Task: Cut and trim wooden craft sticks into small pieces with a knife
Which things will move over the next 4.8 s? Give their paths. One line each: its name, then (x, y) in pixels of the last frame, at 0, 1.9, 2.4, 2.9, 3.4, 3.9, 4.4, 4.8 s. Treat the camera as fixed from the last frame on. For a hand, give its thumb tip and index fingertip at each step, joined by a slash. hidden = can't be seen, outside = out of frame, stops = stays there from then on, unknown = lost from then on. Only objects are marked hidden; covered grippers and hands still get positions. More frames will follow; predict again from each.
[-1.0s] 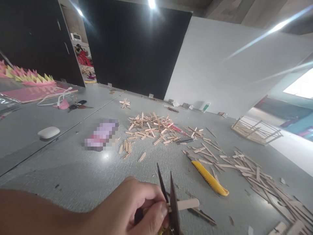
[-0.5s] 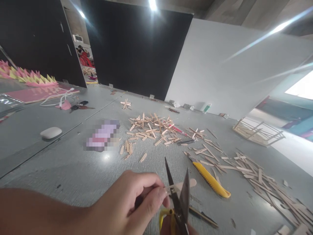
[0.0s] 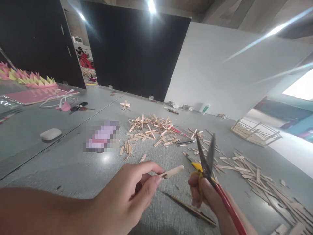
red and yellow scissors: (209, 180) hidden (282, 194) (299, 198) hidden (259, 178) (277, 184) (277, 184)
notched wooden craft stick: (170, 173) (151, 201) (151, 201) (151, 201) (151, 201) (152, 208) (151, 205) (151, 205)
yellow utility knife: (199, 168) (199, 168) (199, 168) (199, 168) (199, 168) (218, 175) (222, 178) (233, 182)
dark pen: (191, 209) (191, 209) (191, 209) (191, 209) (191, 209) (194, 222) (189, 217) (189, 217)
plain wooden craft stick: hidden hidden (158, 147) (166, 168) stops
short wooden stick piece: (143, 158) hidden hidden hidden (144, 158) (160, 192) (148, 180) (148, 180)
left hand: (166, 175)/(166, 185) (148, 153)/(154, 144) (148, 155)/(155, 148) (148, 158)/(157, 162) (141, 151)/(152, 153) (154, 183)/(155, 193) (152, 163)/(157, 167) (138, 144)/(141, 145)

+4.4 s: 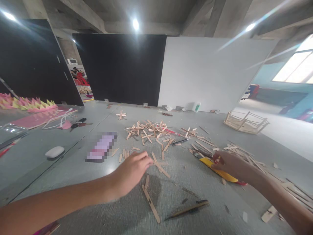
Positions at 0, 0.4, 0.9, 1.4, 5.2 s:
yellow utility knife: (219, 170) (231, 173) (247, 146) hidden (253, 170)
plain wooden craft stick: (162, 170) (162, 170) (162, 170) (162, 170) (152, 177)
left hand: (147, 164)/(153, 168) (135, 149)/(138, 150) (137, 154)/(143, 150) (138, 153)/(143, 151) (141, 168)/(141, 172)
right hand: (211, 160)/(215, 160) (220, 167)/(223, 165) (240, 148)/(246, 150) unknown

